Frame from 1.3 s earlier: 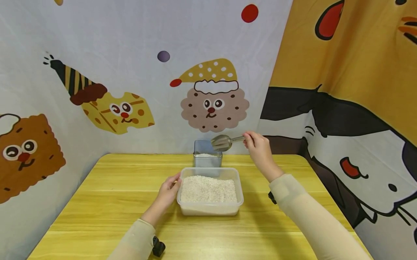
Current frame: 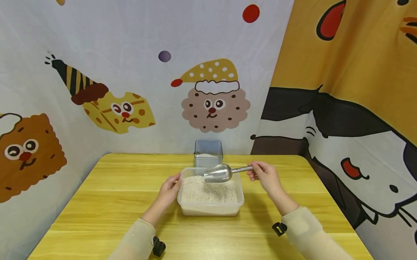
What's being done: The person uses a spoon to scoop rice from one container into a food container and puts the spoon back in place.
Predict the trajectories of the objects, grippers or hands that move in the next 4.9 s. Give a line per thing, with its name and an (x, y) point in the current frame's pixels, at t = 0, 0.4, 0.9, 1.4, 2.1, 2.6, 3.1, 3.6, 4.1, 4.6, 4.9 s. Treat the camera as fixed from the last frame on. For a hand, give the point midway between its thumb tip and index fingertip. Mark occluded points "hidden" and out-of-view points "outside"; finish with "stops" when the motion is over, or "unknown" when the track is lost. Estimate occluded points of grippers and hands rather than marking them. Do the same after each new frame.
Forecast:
metal scoop: (225, 173) (226, 178) (225, 184) (224, 189) (221, 188) (221, 182) (223, 180) (226, 173) (232, 154) (232, 148) (232, 148)
right hand: (251, 165) (248, 172) (245, 177) (245, 180) (245, 179) (249, 178) (251, 177) (255, 172) (260, 154) (260, 147) (260, 146)

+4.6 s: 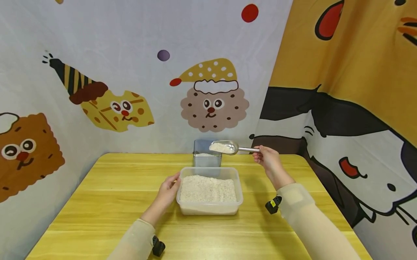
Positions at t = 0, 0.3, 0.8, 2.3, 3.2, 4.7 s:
metal scoop: (231, 148) (231, 148) (231, 147) (225, 146) (228, 154) (214, 186)
right hand: (259, 147) (259, 145) (259, 143) (243, 140) (256, 152) (234, 178)

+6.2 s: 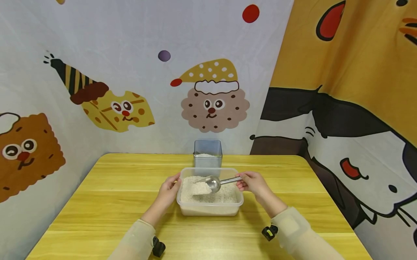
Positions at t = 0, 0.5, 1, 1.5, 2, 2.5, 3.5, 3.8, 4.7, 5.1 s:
metal scoop: (213, 184) (219, 181) (223, 175) (230, 157) (234, 148) (235, 149) (233, 146) (229, 144) (226, 161) (226, 176)
right hand: (240, 177) (245, 176) (251, 173) (257, 157) (262, 146) (264, 145) (256, 138) (249, 139) (255, 155) (247, 168)

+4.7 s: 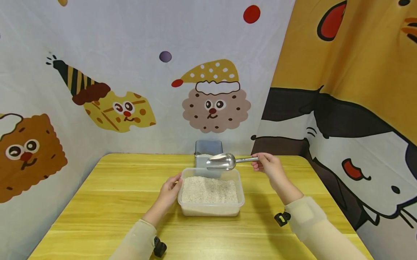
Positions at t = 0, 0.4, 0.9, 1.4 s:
metal scoop: (227, 162) (227, 176) (230, 178) (227, 185)
right hand: (256, 156) (248, 169) (244, 177) (246, 176)

